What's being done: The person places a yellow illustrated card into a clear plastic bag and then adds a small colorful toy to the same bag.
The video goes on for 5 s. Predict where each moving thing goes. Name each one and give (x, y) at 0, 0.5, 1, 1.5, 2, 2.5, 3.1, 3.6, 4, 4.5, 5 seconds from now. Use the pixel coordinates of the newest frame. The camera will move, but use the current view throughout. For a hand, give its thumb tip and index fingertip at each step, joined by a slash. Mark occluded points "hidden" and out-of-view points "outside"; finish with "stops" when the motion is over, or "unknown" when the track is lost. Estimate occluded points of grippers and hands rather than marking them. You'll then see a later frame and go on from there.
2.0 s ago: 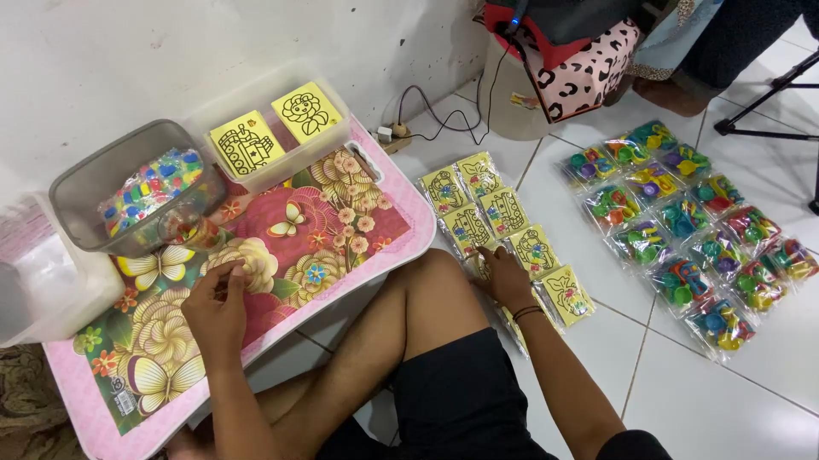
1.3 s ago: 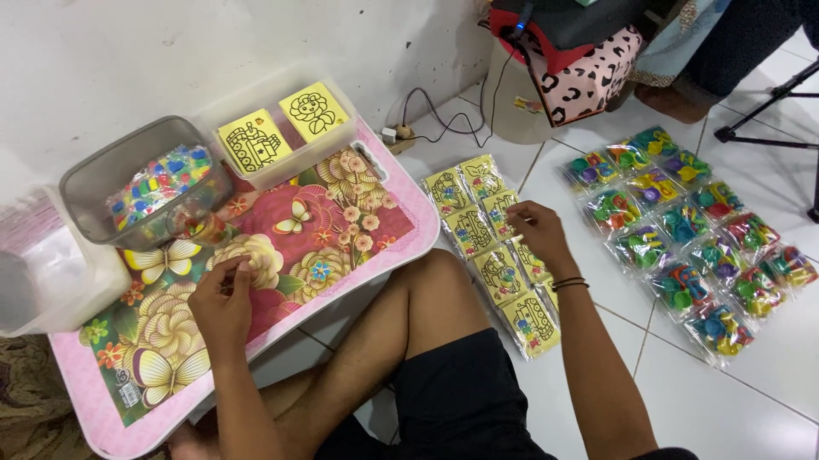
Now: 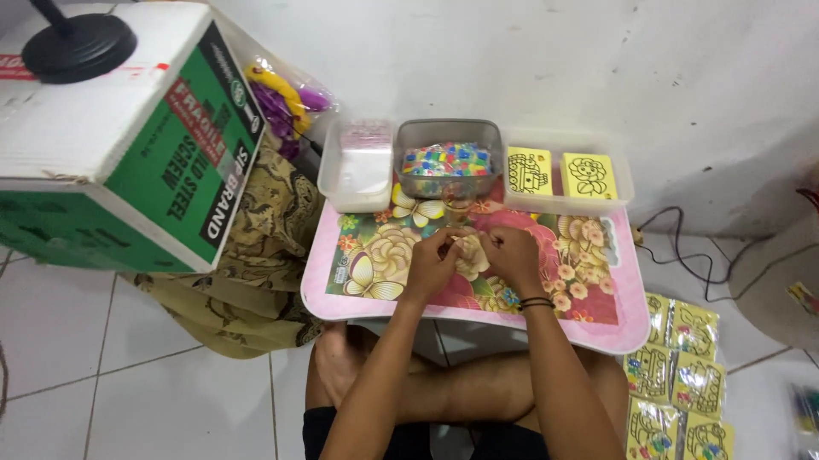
clear plastic bag: hidden hidden (360, 152) (358, 156) (352, 159) (415, 159) (478, 234) stops
left hand: (460, 243)/(468, 236) (358, 175)/(353, 158) (361, 181)/(362, 175) (361, 182)/(356, 184) (356, 172)/(354, 156) (409, 188)/(421, 163) (452, 260)/(462, 251) (435, 242)/(418, 222) (457, 239)/(455, 224) (450, 229)/(454, 236) (452, 228)/(452, 243)
right hand: (479, 238)/(500, 255) (479, 237)/(498, 259) (483, 235)/(501, 256) (485, 233)/(502, 257) (482, 235)/(496, 257) (509, 224)/(502, 251) (492, 237)/(492, 247) (511, 231)/(506, 238) (515, 230)/(511, 237) (512, 228)/(508, 235) (520, 222)/(518, 237)

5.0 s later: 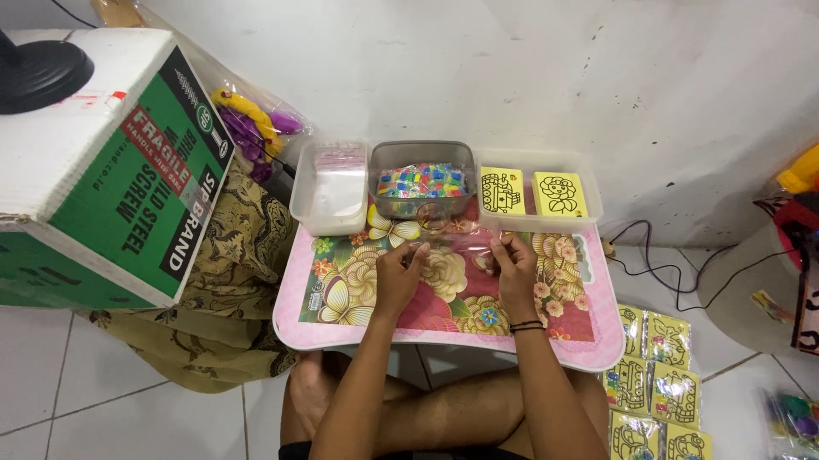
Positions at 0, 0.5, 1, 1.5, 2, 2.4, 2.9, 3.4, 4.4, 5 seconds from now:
clear plastic bag: (456, 245) (455, 243) (455, 242) (457, 249) (455, 258) (438, 239) (444, 244) (444, 247) (440, 238) (447, 242)
yellow flower card: (559, 194) (559, 194) (559, 194) (559, 194) (559, 194) (559, 194) (573, 190) (553, 186) (513, 233) (518, 237)
left hand: (427, 246)/(428, 261) (434, 246)/(433, 268) (430, 249)/(434, 268) (427, 248)/(429, 265) (416, 244)/(420, 257) (410, 243)/(415, 255) (406, 241)/(417, 249) (411, 241)/(418, 253) (409, 234)/(415, 247) (416, 236)/(423, 251)
right hand: (494, 237)/(494, 252) (494, 244)/(480, 259) (483, 244)/(476, 266) (495, 258)/(479, 272) (525, 237)/(512, 238) (542, 202)/(549, 196) (532, 193)/(537, 197) (539, 185)/(553, 184) (523, 240)/(547, 215) (533, 240)/(552, 223)

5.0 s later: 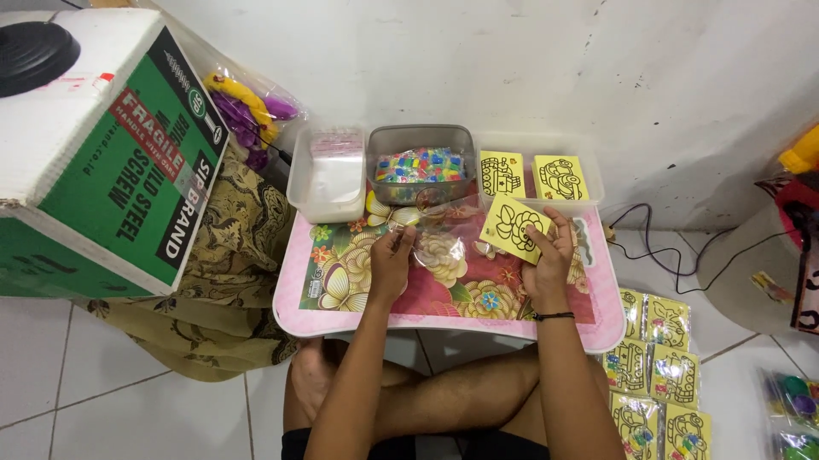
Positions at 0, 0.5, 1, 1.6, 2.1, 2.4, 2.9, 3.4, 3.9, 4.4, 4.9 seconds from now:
clear plastic bag: (444, 233) (453, 239) (459, 243) (463, 244) (463, 243) (462, 244) (459, 242) (459, 243) (459, 243) (455, 246) (452, 246)
yellow flower card: (516, 227) (505, 242) (498, 244) (490, 243) (479, 241) (469, 241) (460, 239) (453, 242) (444, 243) (438, 247) (436, 247)
left hand: (412, 228)/(419, 242) (426, 231)/(431, 246) (434, 243)/(439, 249) (430, 239)/(440, 242) (442, 251)/(440, 242) (439, 250)/(438, 243) (438, 247)/(434, 244) (436, 251)/(433, 247) (440, 250)/(436, 249) (436, 253)/(433, 247) (427, 249)/(428, 252)
right hand: (531, 230)/(550, 212) (519, 233)/(531, 212) (504, 238)/(521, 212) (495, 239)/(517, 209) (497, 237)/(504, 225) (495, 235)/(504, 219) (493, 237)/(498, 224) (488, 242)/(493, 226) (490, 243)/(489, 232) (486, 248)/(481, 238) (489, 242)/(479, 236)

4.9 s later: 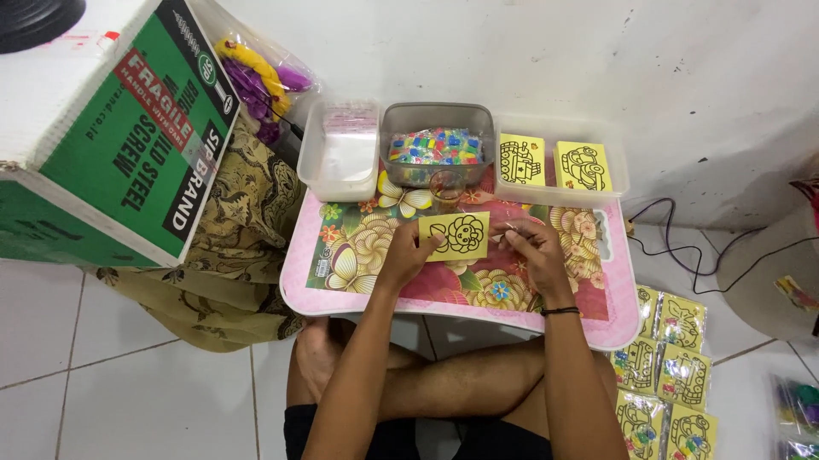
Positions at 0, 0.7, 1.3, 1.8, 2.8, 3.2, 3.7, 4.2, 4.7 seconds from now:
clear plastic bag: (468, 235) (437, 214) (402, 202) (401, 198) (429, 208) (449, 226) (456, 235) (467, 240) (472, 254)
yellow flower card: (454, 236) (427, 221) (397, 212) (396, 208) (416, 217) (433, 231) (440, 236) (449, 240) (456, 254)
small colorful toy packet: hidden hidden hidden (447, 148) (494, 173) (506, 213) (486, 226) (477, 230) (475, 241)
left hand: (443, 236)/(443, 239) (414, 227)/(415, 222) (387, 229)/(386, 218) (385, 224)/(391, 213) (406, 222)/(404, 214) (430, 230)/(422, 230) (430, 227)/(427, 229) (442, 232)/(444, 232) (444, 246)/(446, 247)
right hand: (507, 233)/(497, 226) (528, 218)/(521, 223) (478, 138)/(475, 134) (456, 147)/(438, 135) (508, 176)/(506, 157) (516, 214)/(516, 208) (494, 227)/(505, 212) (483, 230)/(504, 215) (473, 249)/(481, 227)

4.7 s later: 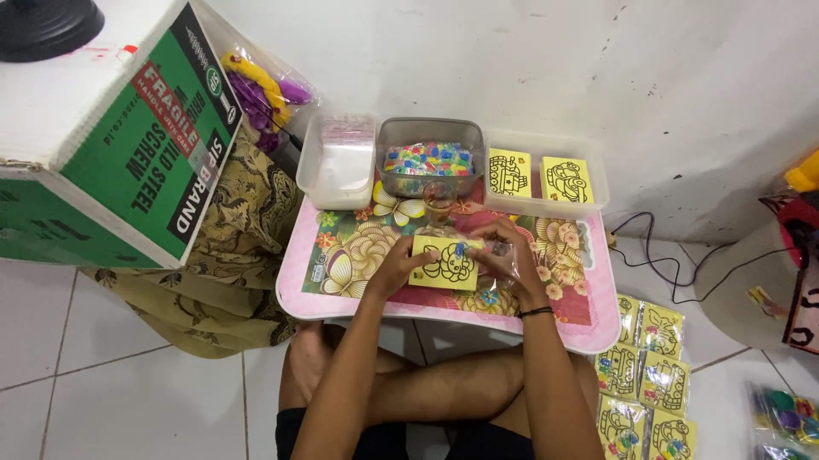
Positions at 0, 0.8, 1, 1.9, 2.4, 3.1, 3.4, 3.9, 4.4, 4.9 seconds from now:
small colorful toy packet: (463, 249) (456, 242) (453, 241) (448, 244) (444, 244) (445, 245) (442, 243) stops
left hand: (434, 254)/(436, 255) (443, 248)/(440, 250) (444, 247)/(439, 250) (452, 253)/(444, 259) stops
right hand: (462, 256)/(469, 236) (473, 246)/(473, 248) stops

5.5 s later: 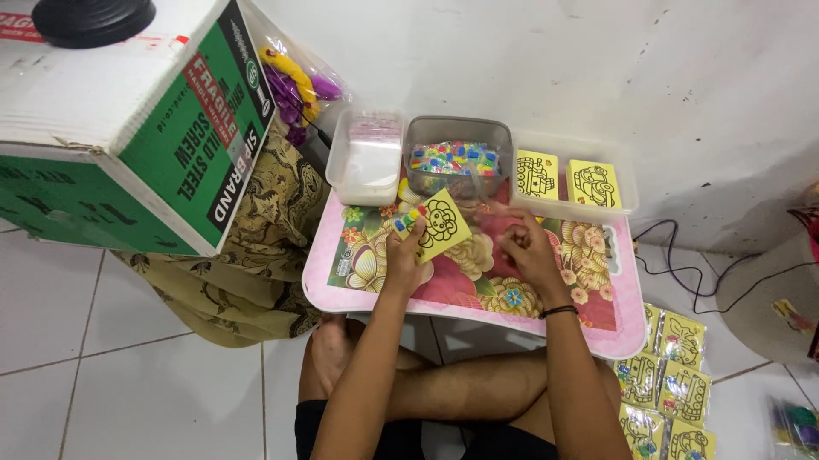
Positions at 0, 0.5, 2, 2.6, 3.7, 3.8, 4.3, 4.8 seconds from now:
clear plastic bag: (440, 220) (436, 217) (439, 219) (452, 222) (455, 222) stops
yellow flower card: (431, 226) (427, 224) (428, 228) (442, 231) (445, 232) stops
small colorful toy packet: (409, 220) (403, 220) (405, 221) (419, 222) (423, 221) stops
right hand: (498, 240)/(503, 214) (487, 218)/(480, 205) (498, 200)/(489, 197) (558, 223)/(557, 219) (534, 243)/(533, 236) (535, 243)/(530, 231) (537, 239)/(544, 233) (550, 231)/(552, 226)

